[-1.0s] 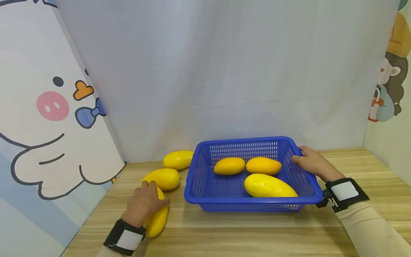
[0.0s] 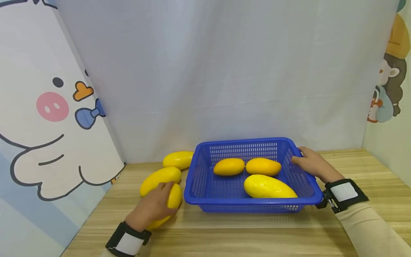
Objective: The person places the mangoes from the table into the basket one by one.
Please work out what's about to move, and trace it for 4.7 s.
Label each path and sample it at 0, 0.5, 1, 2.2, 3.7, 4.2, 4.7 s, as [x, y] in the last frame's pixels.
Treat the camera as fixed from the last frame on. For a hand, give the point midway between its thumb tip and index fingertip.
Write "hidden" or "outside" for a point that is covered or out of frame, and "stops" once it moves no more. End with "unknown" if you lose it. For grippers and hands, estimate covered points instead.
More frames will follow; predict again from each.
large yellow mango: [167, 204] [169, 202] [166, 186] [179, 167] [196, 156] [202, 153] [209, 145]
left hand: [175, 191] [178, 193] [171, 176] [185, 159] [200, 149] [206, 145] [212, 139]

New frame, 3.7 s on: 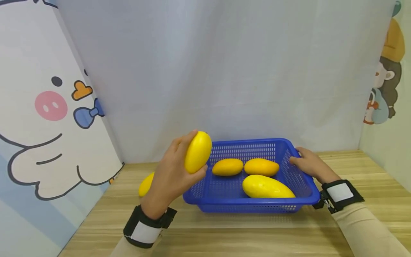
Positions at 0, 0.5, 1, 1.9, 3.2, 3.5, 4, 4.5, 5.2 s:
large yellow mango: [195, 156] [201, 152] [208, 145] [215, 141] [226, 148] [228, 150] [230, 149] [229, 150] [232, 161]
left hand: [199, 149] [205, 145] [211, 139] [218, 136] [232, 141] [233, 143] [235, 142] [235, 142] [239, 154]

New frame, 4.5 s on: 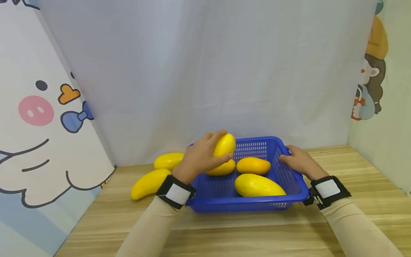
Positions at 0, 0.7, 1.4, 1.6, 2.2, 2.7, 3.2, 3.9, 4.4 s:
large yellow mango: [220, 150] [224, 161] [224, 172] [223, 174] [220, 180] [219, 183] stops
left hand: [226, 142] [231, 153] [232, 162] [232, 165] [228, 172] [227, 174] [227, 175] stops

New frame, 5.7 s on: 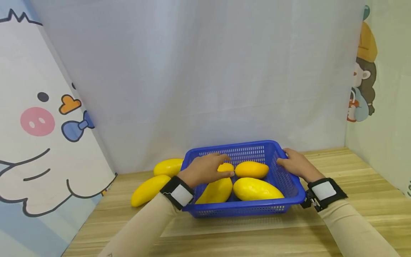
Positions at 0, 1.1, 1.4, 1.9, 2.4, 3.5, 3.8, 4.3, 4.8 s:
left hand: [228, 165] [205, 139] [199, 140] [187, 145] [181, 144] [166, 146] [165, 148] [163, 151] [161, 155]

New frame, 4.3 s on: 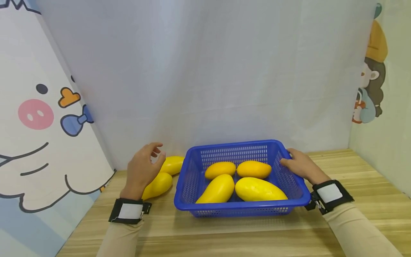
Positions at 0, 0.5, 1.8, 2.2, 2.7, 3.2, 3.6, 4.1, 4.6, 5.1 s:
left hand: [164, 148] [162, 152] [159, 161] [159, 167] [158, 170] [158, 171] [160, 173] [162, 176] [163, 179] [161, 174]

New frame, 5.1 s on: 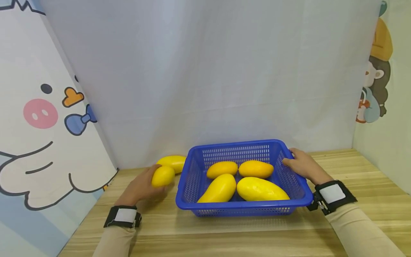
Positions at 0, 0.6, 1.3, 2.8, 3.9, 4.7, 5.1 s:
large yellow mango: [159, 180] [156, 169] [163, 158] [178, 152] [187, 144] [192, 142] [194, 139]
left hand: [163, 173] [161, 164] [166, 154] [181, 148] [189, 141] [194, 140] [194, 137]

